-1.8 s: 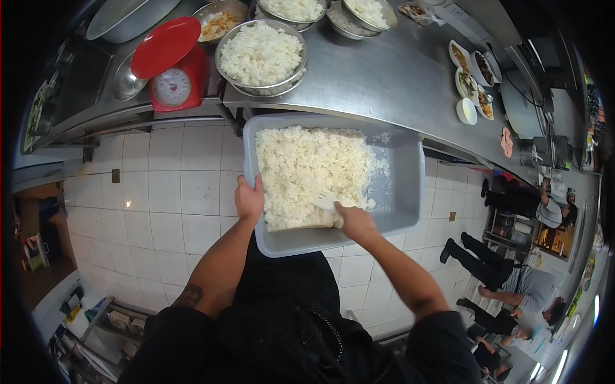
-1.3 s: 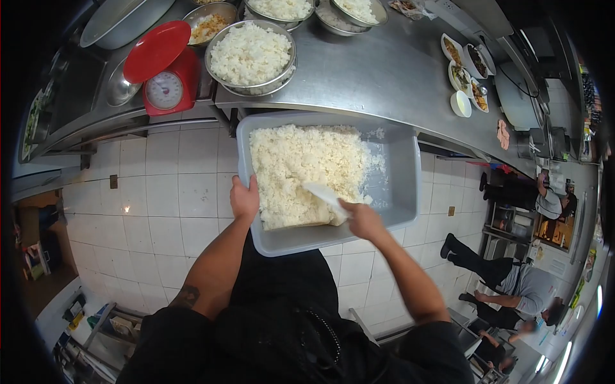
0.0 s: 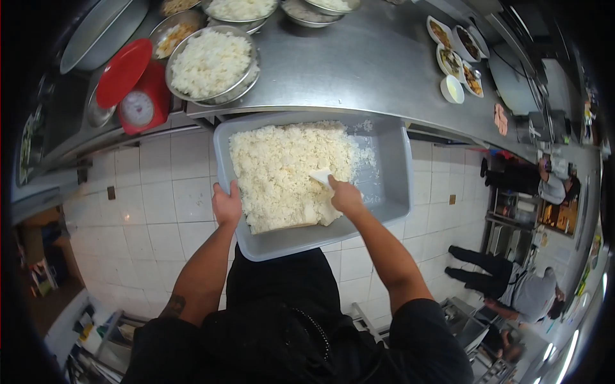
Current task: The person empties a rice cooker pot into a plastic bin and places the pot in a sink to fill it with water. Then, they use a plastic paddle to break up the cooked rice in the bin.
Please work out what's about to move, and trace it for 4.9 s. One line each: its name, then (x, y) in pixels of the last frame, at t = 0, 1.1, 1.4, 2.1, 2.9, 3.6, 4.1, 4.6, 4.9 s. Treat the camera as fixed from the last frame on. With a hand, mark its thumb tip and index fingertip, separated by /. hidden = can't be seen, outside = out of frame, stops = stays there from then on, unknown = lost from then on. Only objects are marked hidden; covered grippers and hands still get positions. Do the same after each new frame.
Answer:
white plastic rice paddle: (323, 178) (351, 196) (331, 186) (330, 187) (333, 169) (315, 165) (347, 167) (314, 163) (272, 174)
right hand: (343, 196)/(333, 176) (376, 210)/(364, 196) (339, 207)/(339, 189) (342, 206)/(339, 190) (328, 189)/(328, 189) (326, 189)/(324, 175) (353, 176)/(355, 183) (324, 193)/(328, 173) (280, 207)/(282, 178)

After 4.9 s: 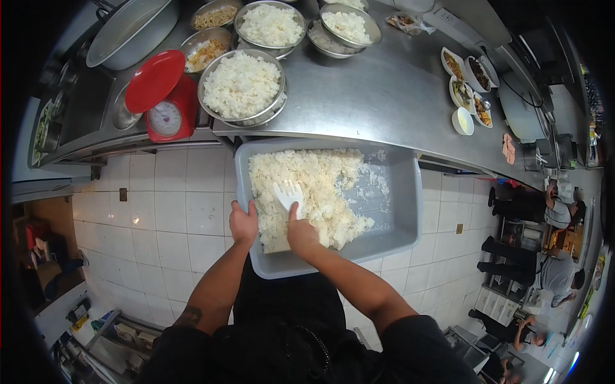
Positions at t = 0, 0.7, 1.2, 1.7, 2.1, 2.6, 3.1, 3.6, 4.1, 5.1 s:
white plastic rice paddle: (289, 197) (287, 209) (355, 211) (352, 203) (353, 208) (373, 210) (363, 220) (357, 215) (364, 197) (354, 204)
right hand: (295, 229)/(299, 202) (300, 230)/(300, 210) (358, 230)/(360, 235) (365, 226)/(362, 205) (365, 218)/(362, 211) (392, 225)/(384, 216) (384, 232)/(377, 222) (371, 219)/(368, 223) (376, 214)/(371, 205) (366, 222)/(361, 215)

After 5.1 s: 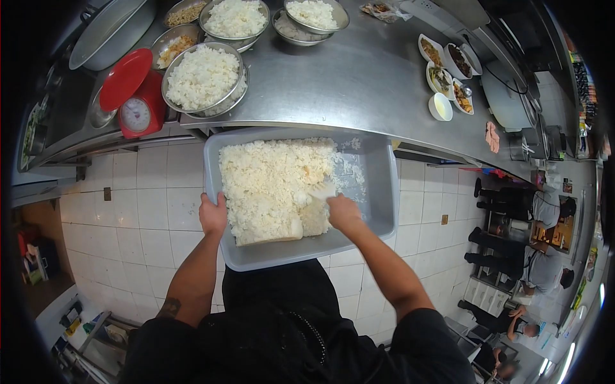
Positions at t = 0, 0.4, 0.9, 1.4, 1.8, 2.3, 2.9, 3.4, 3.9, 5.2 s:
white plastic rice paddle: (324, 193) (325, 183) (310, 183) (332, 154) (318, 187) (338, 175) (332, 172) (326, 184) (309, 196) (275, 194)
right hand: (337, 211)/(332, 205) (335, 202)/(334, 197) (322, 198)/(318, 193) (344, 175)/(341, 170) (321, 214)/(324, 206) (354, 193)/(349, 183) (349, 190)/(347, 184) (341, 202)/(339, 193) (325, 222)/(323, 208) (282, 211)/(281, 195)

